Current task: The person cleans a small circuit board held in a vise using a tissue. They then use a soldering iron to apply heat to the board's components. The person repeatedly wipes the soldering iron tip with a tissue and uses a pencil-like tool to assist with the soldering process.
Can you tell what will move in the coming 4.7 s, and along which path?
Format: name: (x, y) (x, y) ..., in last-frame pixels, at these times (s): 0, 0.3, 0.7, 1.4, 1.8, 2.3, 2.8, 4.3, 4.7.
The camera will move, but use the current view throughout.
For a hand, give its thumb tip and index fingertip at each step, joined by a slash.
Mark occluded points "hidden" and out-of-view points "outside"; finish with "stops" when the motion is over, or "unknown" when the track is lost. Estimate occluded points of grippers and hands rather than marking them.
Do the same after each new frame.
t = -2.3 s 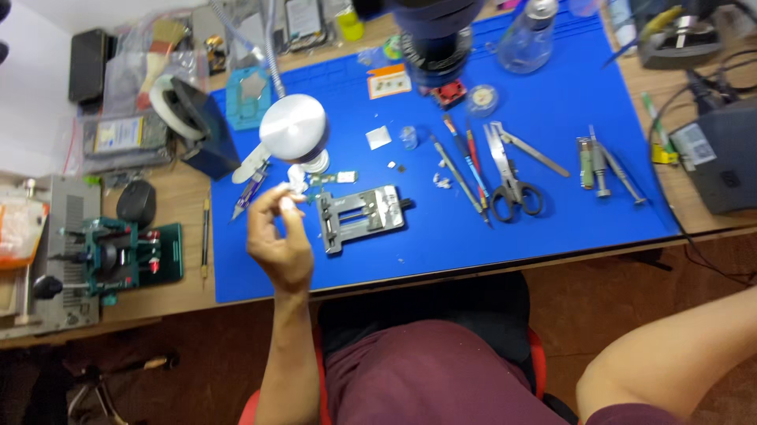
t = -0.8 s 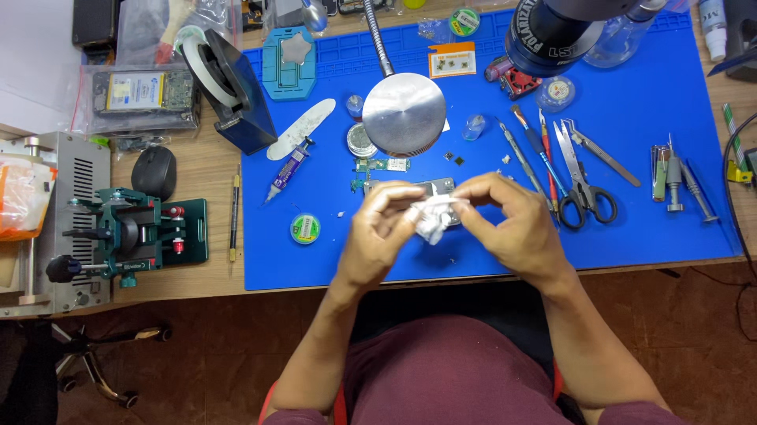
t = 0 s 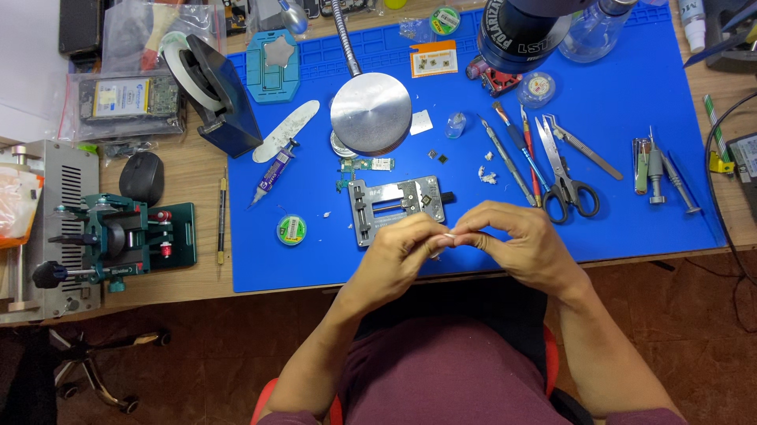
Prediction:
crumpled white tissue: (447, 238) (368, 198) (346, 207) (417, 201) (391, 205) (415, 200) (425, 202) stops
small clear needle-tip bottle: (455, 124) (455, 124) (478, 141) (460, 189) (460, 187) (463, 184) (484, 178) stops
left hand: (448, 236)/(456, 243) (376, 196)/(379, 183) (362, 194)/(370, 185) (414, 203)/(418, 196) (404, 199)/(407, 193) (410, 200)/(413, 196) (427, 221)/(426, 221) (427, 215)/(432, 209) (427, 213)/(431, 206)
right hand: (454, 235)/(450, 236) (454, 143)/(467, 103) (466, 154)/(462, 127) (471, 187)/(458, 175) (468, 186)/(453, 180) (470, 183)/(457, 176) (492, 181)/(485, 170) stops

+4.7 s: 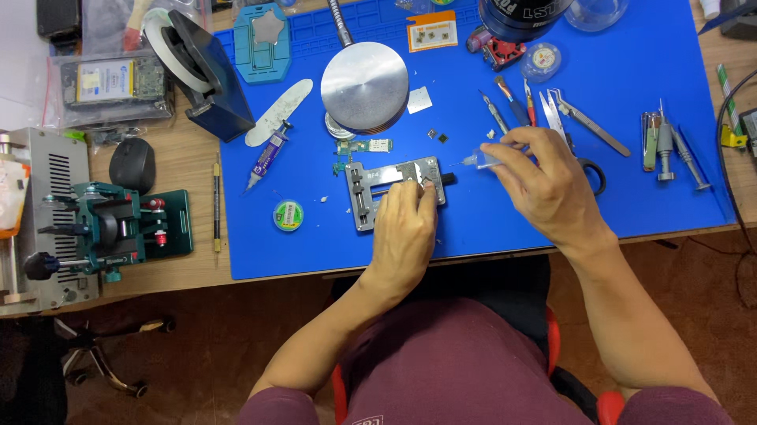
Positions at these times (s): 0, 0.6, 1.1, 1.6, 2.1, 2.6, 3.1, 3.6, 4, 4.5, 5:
crumpled white tissue: (426, 183) (432, 212) (416, 200) (498, 178) (495, 177) (455, 185) (439, 185) (434, 184) (471, 168) (438, 184) (437, 186)
small clear needle-tip bottle: (486, 157) (446, 177) (414, 173) (388, 186) (401, 190) (399, 191) (382, 193) (376, 196) (401, 191) (368, 179) (356, 172)
left hand: (425, 197)/(430, 189) (439, 211)/(440, 202) (421, 189)/(428, 186) (401, 197)/(374, 194) (408, 200)/(407, 177) (404, 203)/(404, 180) (387, 201)/(383, 178) (386, 204)/(381, 180) (407, 202)/(406, 180) (381, 184)/(370, 159) (356, 177)/(353, 159)
right hand: (496, 162)/(489, 151) (443, 192)/(454, 163) (429, 208)/(432, 186) (513, 148)/(494, 140) (478, 168)/(478, 153) (438, 180)/(433, 174) (427, 181)/(427, 180) (421, 182)/(421, 181) (454, 160)/(451, 154) (425, 183)/(423, 182) (424, 186)/(425, 185)

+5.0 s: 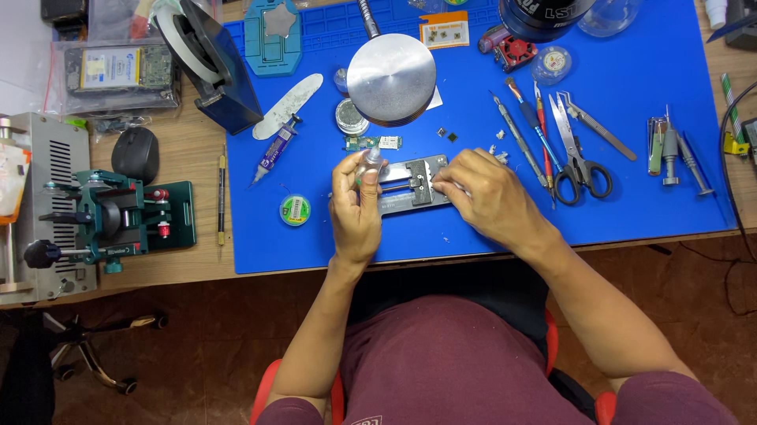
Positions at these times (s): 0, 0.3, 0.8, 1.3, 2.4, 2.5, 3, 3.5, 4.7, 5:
crumpled white tissue: (450, 183) (453, 182) (478, 164) (451, 178) (470, 184) (490, 167) (511, 162) (498, 164) (449, 176) (451, 171)
small clear needle-tip bottle: (370, 166) (370, 167) (364, 169) (366, 169) (372, 171) (372, 171) (386, 178) (406, 185) (382, 174) (378, 172)
left hand: (370, 171)/(367, 153) (370, 172)/(368, 154) (361, 176)/(365, 158) (362, 177)/(368, 160) (375, 177)/(372, 157) (377, 179)/(370, 158) (399, 184)/(386, 159) (417, 193)/(420, 170) (393, 176)/(383, 152) (391, 175)/(380, 152)
right hand: (436, 183)/(438, 182) (440, 178)/(441, 179) (459, 156)/(458, 151) (435, 177)/(434, 174) (446, 188)/(449, 181) (468, 164)/(468, 157) (489, 163)/(499, 160) (487, 160)/(476, 153) (441, 176)/(443, 172) (443, 172)/(446, 168)

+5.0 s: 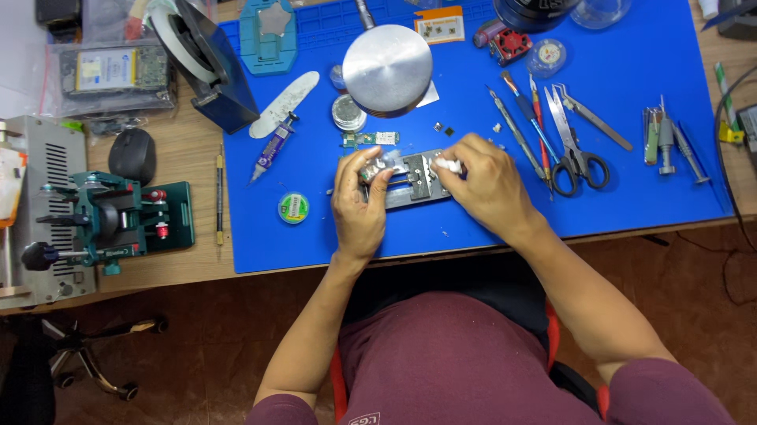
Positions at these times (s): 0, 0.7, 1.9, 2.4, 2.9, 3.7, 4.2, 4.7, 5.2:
crumpled white tissue: (448, 165) (454, 161) (486, 89) stops
small clear needle-tip bottle: (376, 168) (358, 163) (311, 134) stops
silver metal scalpel: (516, 132) (516, 132) (516, 132) (516, 132) (516, 132) (521, 129) (549, 141) (626, 77) (642, 82)
left hand: (388, 169)/(377, 146) (356, 169)/(353, 151) (319, 141)/(308, 122) (233, 149)/(244, 175) (248, 158)/(253, 161) (347, 159)/(349, 146) (375, 166)/(381, 154) (380, 167)/(388, 157) (391, 164)/(401, 155)
right hand: (440, 166)/(444, 161) (451, 163)/(445, 153) (512, 106)/(516, 131) (581, 115)/(586, 138) (617, 126)/(617, 112) (515, 153)/(522, 148) (562, 179)/(557, 172) (620, 95)/(630, 84) (549, 138)/(561, 144)

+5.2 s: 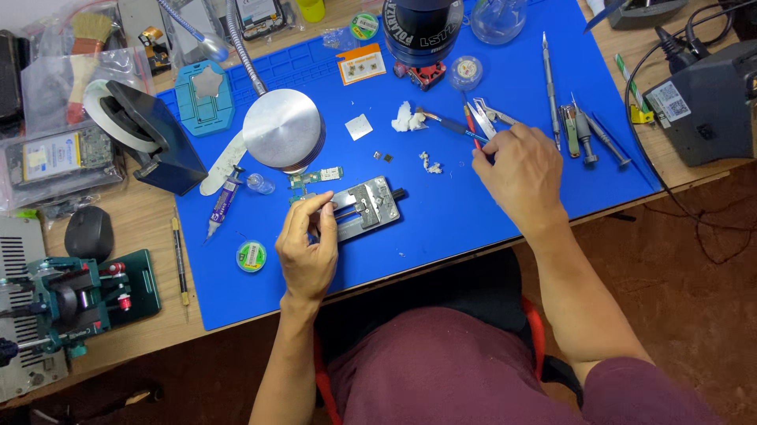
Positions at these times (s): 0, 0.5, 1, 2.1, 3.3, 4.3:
blue-handled small brush: (454, 126) (486, 102) (495, 108) stops
red-handled pencil-like blade tool: (472, 125) (480, 136) (444, 143) (374, 139) (377, 144) (438, 248)
left hand: (326, 203)/(333, 192) (334, 209)/(338, 197) (292, 197)/(275, 179) (308, 170)/(266, 115) (309, 167)/(269, 120) (410, 215)/(419, 211)
right hand: (476, 150)/(489, 154) (502, 146)/(514, 163) (418, 152)/(423, 141) (333, 143)/(346, 155) (342, 151)/(344, 156) (414, 231)/(413, 221)

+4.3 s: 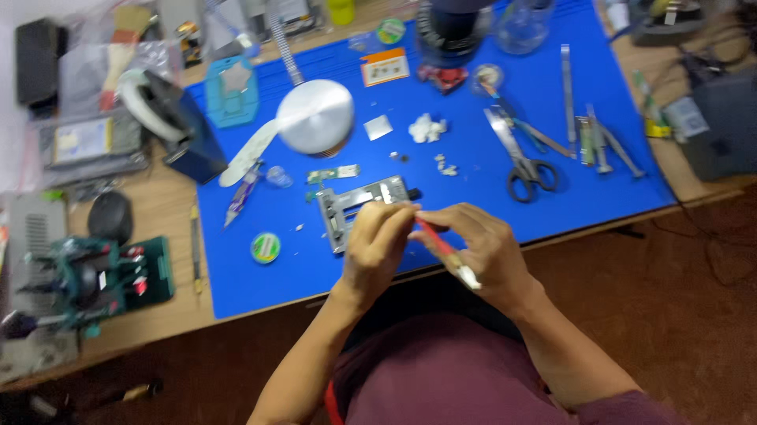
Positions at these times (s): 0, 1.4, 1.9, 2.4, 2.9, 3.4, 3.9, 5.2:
red-handled pencil-like blade tool: (440, 244) (305, 212) (308, 219) (308, 219) (311, 222) (319, 218) (376, 219) (690, 146)
green-grip soldering iron: hidden hidden (456, 208) (492, 207) outside outside outside outside
left hand: (413, 214)/(422, 210) (340, 207)/(339, 206) (340, 211)/(338, 208) (344, 209)/(341, 207) (347, 211)/(342, 202) (342, 210)/(337, 203) (410, 208)/(407, 204) (731, 160)/(733, 150)

